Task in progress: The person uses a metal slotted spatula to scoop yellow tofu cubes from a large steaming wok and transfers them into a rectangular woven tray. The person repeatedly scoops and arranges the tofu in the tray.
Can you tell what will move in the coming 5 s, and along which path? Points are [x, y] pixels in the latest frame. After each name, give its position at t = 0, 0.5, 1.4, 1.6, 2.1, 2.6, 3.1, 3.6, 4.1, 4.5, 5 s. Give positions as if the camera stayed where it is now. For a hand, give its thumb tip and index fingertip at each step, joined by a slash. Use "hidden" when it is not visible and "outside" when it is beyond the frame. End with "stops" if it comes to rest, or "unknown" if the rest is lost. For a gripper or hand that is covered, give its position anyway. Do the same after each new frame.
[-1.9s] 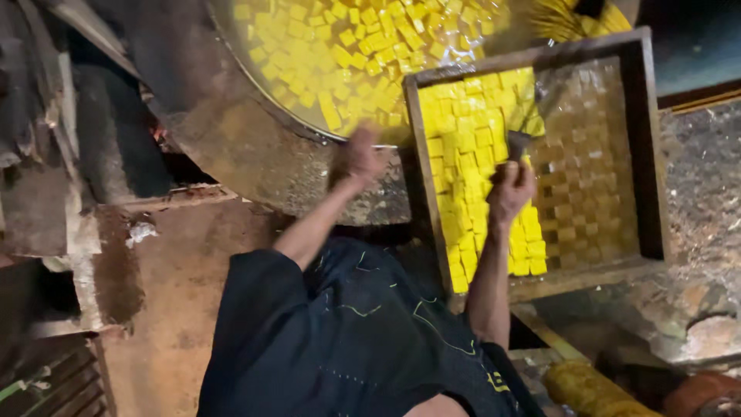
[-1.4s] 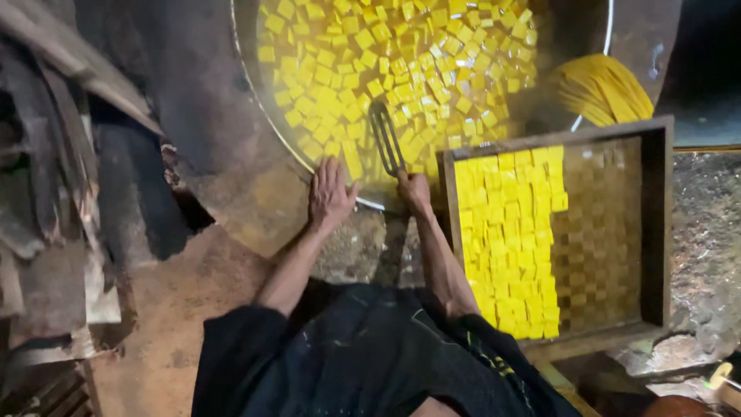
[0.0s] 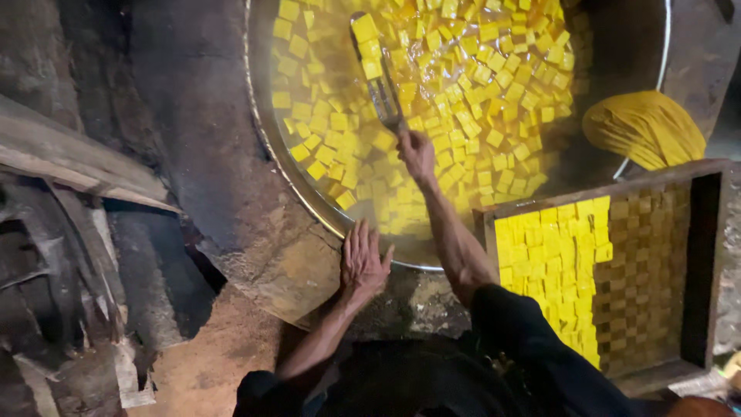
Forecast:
metal slotted spatula: [382, 90] [412, 168] [553, 216] [595, 290] [606, 312] [627, 336] [470, 219] [421, 182] [398, 152] [395, 138] [403, 164]
row of yellow tofu cubes: [368, 46] [407, 143] [568, 182] [608, 265] [600, 309] hidden hidden hidden hidden hidden hidden
left hand: [391, 248]/[374, 227] [391, 248]/[375, 227] [434, 265]/[429, 241] [511, 317]/[518, 293] [530, 332]/[533, 306] [511, 318]/[511, 296] [397, 235]/[379, 210] [402, 241]/[381, 219] [404, 248]/[385, 229] [402, 248]/[383, 227] [408, 255]/[389, 231]
right hand: [396, 124]/[393, 132] [415, 183]/[415, 192] [553, 267]/[544, 260] [590, 335]/[585, 328] [592, 345]/[601, 345] [612, 363]/[606, 357] [484, 281]/[471, 281] [429, 199]/[434, 210] [410, 174]/[405, 187] [399, 148]/[400, 159] [418, 196]/[418, 197]

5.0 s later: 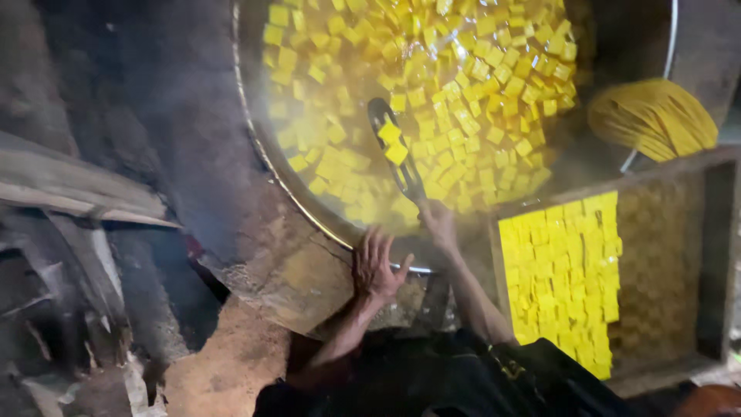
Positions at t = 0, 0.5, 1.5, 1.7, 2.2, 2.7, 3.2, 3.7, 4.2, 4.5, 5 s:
metal slotted spatula: [401, 166] [404, 139] [381, 93] [414, 105] [588, 271] [635, 367] [647, 373] [593, 416] [624, 391] [610, 289] [417, 185]
row of yellow tofu cubes: [393, 142] [402, 103] [364, 51] [398, 47] [596, 233] [644, 342] [610, 351] hidden hidden hidden hidden
left hand: [409, 256]/[390, 234] [408, 256]/[391, 237] [404, 250]/[388, 235] [402, 242]/[384, 227] [420, 254]/[413, 239] [497, 299]/[498, 284] [580, 332]/[594, 318] [602, 376]/[628, 357] [554, 359]/[568, 348] [409, 243]/[400, 224] [392, 240]/[375, 218]
right hand: [417, 197]/[418, 197] [404, 158]/[398, 169] [392, 128]/[394, 130] [429, 149]/[426, 147] [588, 317]/[585, 311] [640, 408]/[643, 405] [631, 416]/[637, 416] outside outside/[581, 415] [586, 337]/[573, 334] [425, 210]/[423, 226]

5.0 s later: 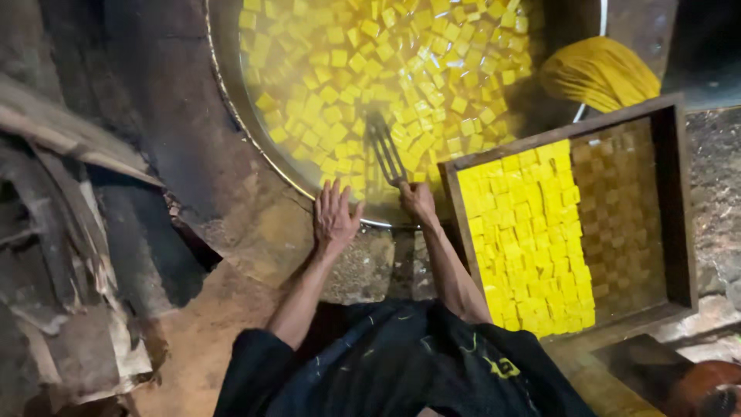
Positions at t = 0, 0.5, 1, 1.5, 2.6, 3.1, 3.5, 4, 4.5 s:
metal slotted spatula: [387, 153] [390, 109] [370, 102] [376, 126] [497, 141] [597, 220] [618, 207] [608, 251] [428, 164]
row of yellow tofu cubes: hidden hidden [346, 83] [370, 105] [494, 84] [603, 179] [574, 166] stops
left hand: [364, 202]/[348, 184] [367, 212]/[352, 197] [367, 211]/[352, 197] [367, 211]/[352, 199] [381, 197]/[366, 179] [513, 286]/[515, 255] [514, 288]/[513, 258] [481, 271]/[480, 253] [354, 196]/[333, 174]
right hand: [395, 175]/[395, 192] [394, 134]/[405, 137] [375, 115]/[380, 125] [392, 153]/[391, 165] [506, 194]/[491, 200] [601, 257]/[590, 258] [605, 234]/[616, 236] [589, 281]/[572, 288] [446, 223]/[441, 234]

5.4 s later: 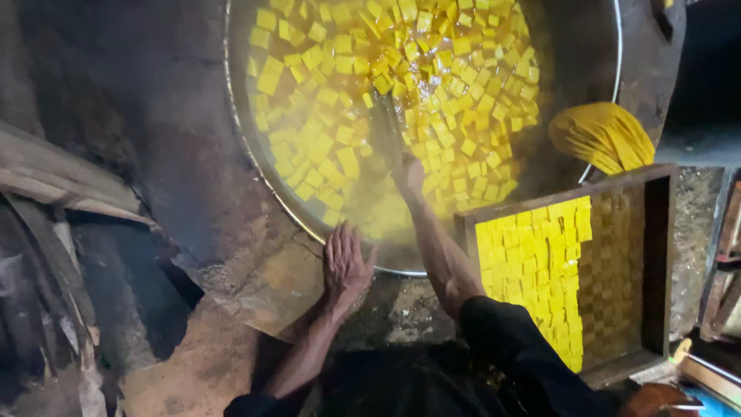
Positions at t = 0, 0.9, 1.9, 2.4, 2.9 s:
metal slotted spatula: [390, 125] [376, 123] [536, 194] [579, 314] [594, 289]
pair of yellow tofu cubes: hidden [373, 86] [559, 156] [608, 303] [587, 262]
left hand: [375, 250]/[353, 228] [374, 248]/[354, 227] [414, 246]/[406, 224] [500, 310]/[503, 283] [504, 308]/[504, 282]
right hand: [389, 139]/[391, 153] [382, 140]/[383, 157] [533, 252]/[521, 249] [575, 355]/[568, 350] [577, 323]/[586, 326]

